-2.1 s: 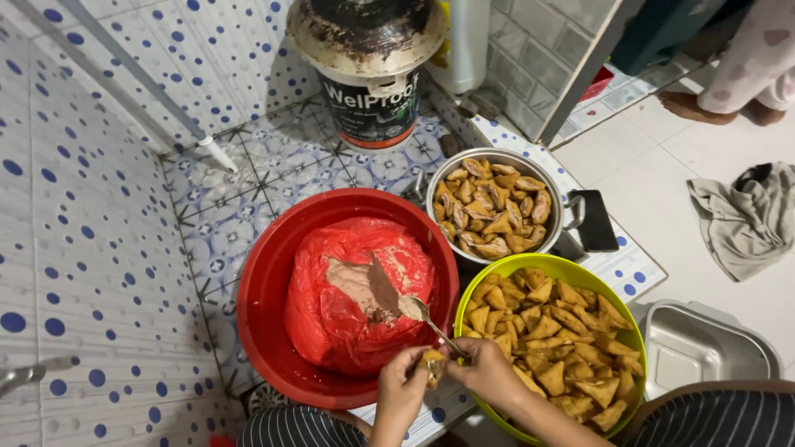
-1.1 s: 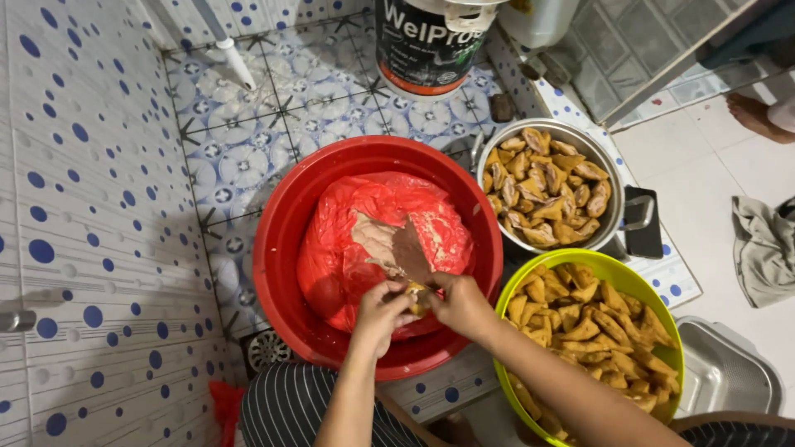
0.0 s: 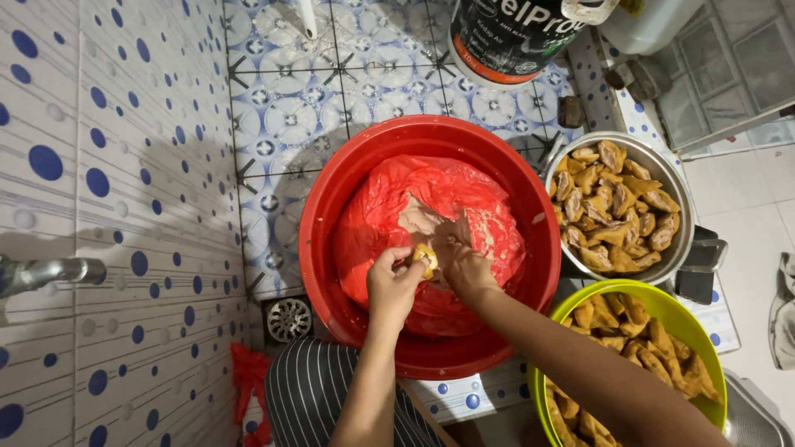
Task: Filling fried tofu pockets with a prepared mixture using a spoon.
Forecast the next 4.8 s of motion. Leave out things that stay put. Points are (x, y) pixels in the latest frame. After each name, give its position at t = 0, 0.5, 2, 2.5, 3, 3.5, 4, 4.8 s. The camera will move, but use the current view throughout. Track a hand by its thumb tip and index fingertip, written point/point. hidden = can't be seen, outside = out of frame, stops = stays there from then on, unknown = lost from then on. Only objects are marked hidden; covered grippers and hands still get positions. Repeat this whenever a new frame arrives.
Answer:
gold metal spoon: hidden hidden (484, 269) (472, 280) (468, 289) (487, 299) (497, 290) (496, 273)
fried tofu pocket: (425, 258) (422, 257) (426, 263) (440, 274) (442, 277) (437, 276) (446, 266) (443, 261)
left hand: (422, 260)/(410, 248) (419, 258)/(407, 248) (423, 267)/(417, 253) (429, 279)/(436, 273) (427, 283)/(433, 270) (419, 280)/(434, 270) (440, 277)/(436, 249) (431, 268)/(437, 252)
right hand: (459, 254)/(466, 255) (463, 268)/(466, 267) (511, 289)/(499, 271) (497, 315)/(483, 288) (509, 327)/(487, 294) (523, 343)/(505, 303) (530, 320)/(513, 298) (530, 308)/(518, 288)

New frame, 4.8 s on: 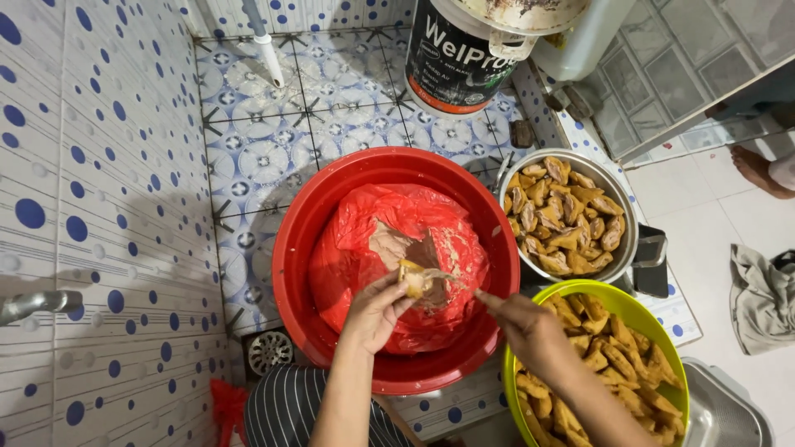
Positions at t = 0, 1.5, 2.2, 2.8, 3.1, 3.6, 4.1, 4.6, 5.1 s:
gold metal spoon: (460, 283) (464, 291) (557, 272) outside outside (782, 386) outside outside outside
fried tofu pocket: (412, 278) (421, 286) (421, 291) (432, 290) (519, 225) hidden hidden hidden hidden
left hand: (402, 285)/(407, 270) (405, 284)/(419, 275) (407, 285)/(423, 285) (426, 288)/(424, 281) (527, 228)/(515, 214) (549, 184)/(532, 166) (589, 271)/(604, 261) (597, 389)/(603, 378) (563, 396)/(558, 375)
right hand: (494, 312)/(481, 295) (501, 319)/(484, 297) (591, 313)/(580, 285) outside outside outside outside outside outside/(786, 412)

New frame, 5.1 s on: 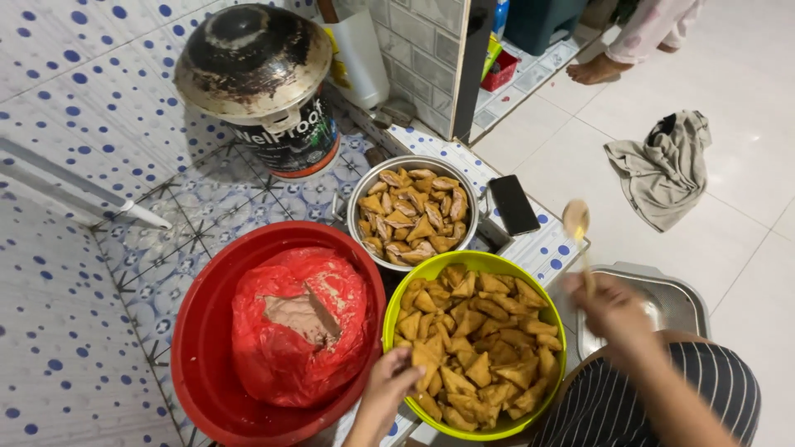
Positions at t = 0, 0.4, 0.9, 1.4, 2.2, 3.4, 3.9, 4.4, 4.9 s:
gold metal spoon: (583, 250) (423, 376) (401, 379) (359, 384) (317, 329) hidden (306, 347) (302, 354) (306, 364)
fried tofu pocket: (422, 361) (416, 410) (405, 413) (368, 418) (296, 370) (274, 368) (281, 363) (289, 367) (290, 370)
left hand: (422, 370)/(423, 352) (420, 429)/(408, 405) (407, 436)/(401, 406) (362, 416)/(372, 394) (285, 381)/(287, 367) (268, 377)/(269, 363) (271, 372)/(276, 360) (276, 371)/(281, 362) (271, 375)/(285, 366)
right hand: (573, 287)/(570, 288) (421, 431)/(425, 412) (412, 424)/(407, 416) (383, 424)/(378, 421) (343, 334)/(323, 324) (343, 321)/(335, 327) (327, 350)/(317, 347) (338, 368)/(312, 353) (350, 373)/(311, 359)

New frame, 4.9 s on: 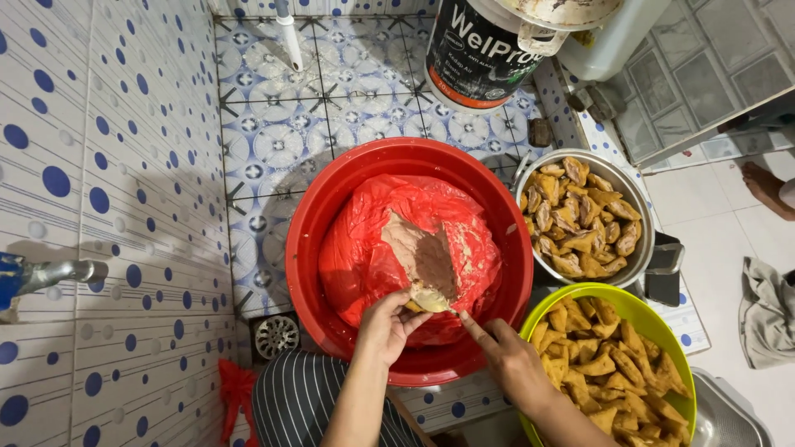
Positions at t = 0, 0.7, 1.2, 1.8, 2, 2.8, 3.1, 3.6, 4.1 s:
gold metal spoon: (451, 309) (486, 302) (457, 309) (470, 307) (458, 308) (451, 299) (439, 301) (437, 304) (464, 299)
fried tofu pocket: (420, 300) (412, 283) (427, 289) (425, 289) (426, 291) (420, 287) (414, 287) (397, 283) (417, 287)
left hand: (401, 295)/(413, 292) (401, 285)/(401, 268) (415, 293)/(414, 277) (412, 289)/(411, 276) (414, 291)/(415, 277) (404, 286)/(409, 282) (401, 283)/(407, 283) (382, 283)/(389, 279) (401, 279)/(413, 276)
right hand: (492, 344)/(467, 310) (514, 331)/(501, 311) (485, 331)/(468, 315) (503, 329)/(482, 314) (486, 330)/(467, 316) (468, 341)/(458, 314) (459, 346)/(447, 312) (467, 347)/(451, 311) (499, 334)/(482, 306)

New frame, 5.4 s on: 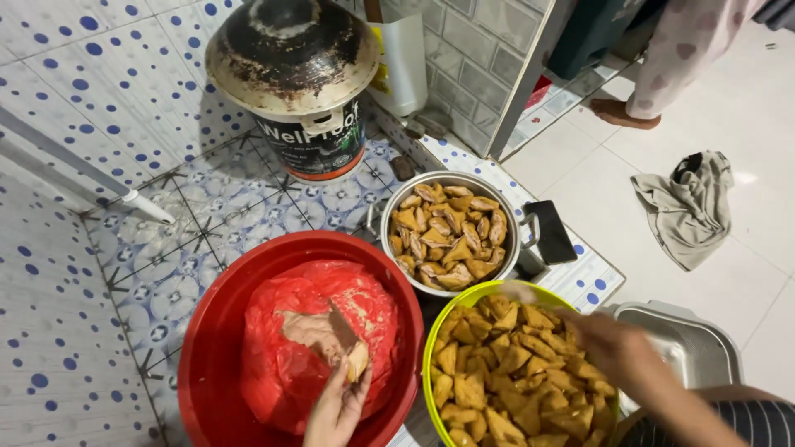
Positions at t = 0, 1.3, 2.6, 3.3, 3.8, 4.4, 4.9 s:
gold metal spoon: (542, 303) (658, 297) (687, 286) (505, 405) (455, 405) (399, 383) (382, 377)
fried tofu pocket: hidden hidden (518, 357) outside outside (400, 428) (385, 425)
left hand: (342, 364)/(355, 352) (491, 212)/(493, 206) (515, 371)/(511, 347) outside/(481, 435) outside/(449, 445) (394, 436)/(400, 414) (370, 427)/(382, 408)
right hand: (579, 333)/(561, 313) (713, 346)/(681, 310) (716, 319)/(697, 302) outside/(494, 443) outside/(461, 440) (409, 436)/(402, 412) (399, 425)/(390, 404)

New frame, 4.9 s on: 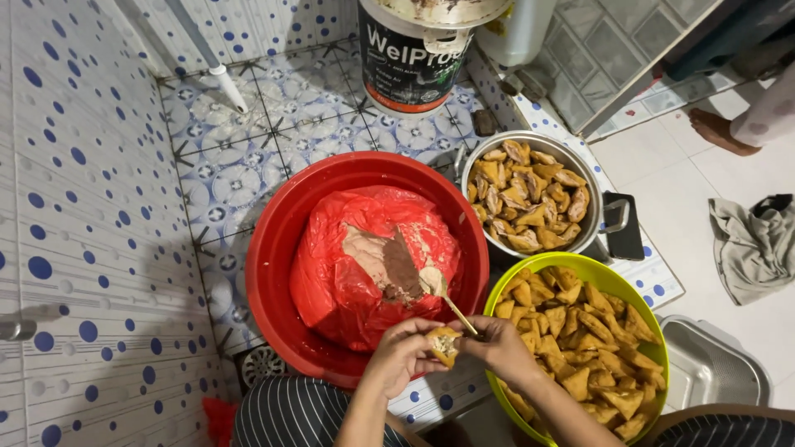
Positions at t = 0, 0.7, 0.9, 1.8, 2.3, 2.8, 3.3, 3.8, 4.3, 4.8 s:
gold metal spoon: (448, 302) (446, 322) (445, 324) (461, 328) (442, 316) (417, 277) hidden hidden hidden (408, 270)
fried tofu pocket: (443, 344) (430, 324) (428, 322) (397, 305) (406, 305) (359, 288) (343, 285) stops
left hand: (430, 341)/(441, 329) (419, 327)/(425, 320) (417, 325)/(422, 320) (383, 309)/(390, 298) (401, 308)/(397, 290) (348, 297)/(349, 282) (336, 298)/(334, 281) stops
right hand: (458, 347)/(450, 328) (468, 351)/(453, 325) (473, 353)/(456, 324) (492, 362)/(477, 326) (476, 342)/(459, 323) (446, 289)/(437, 283) (401, 258)/(391, 244) (406, 267)/(402, 256) (409, 257)/(390, 249) (426, 261)/(420, 267)

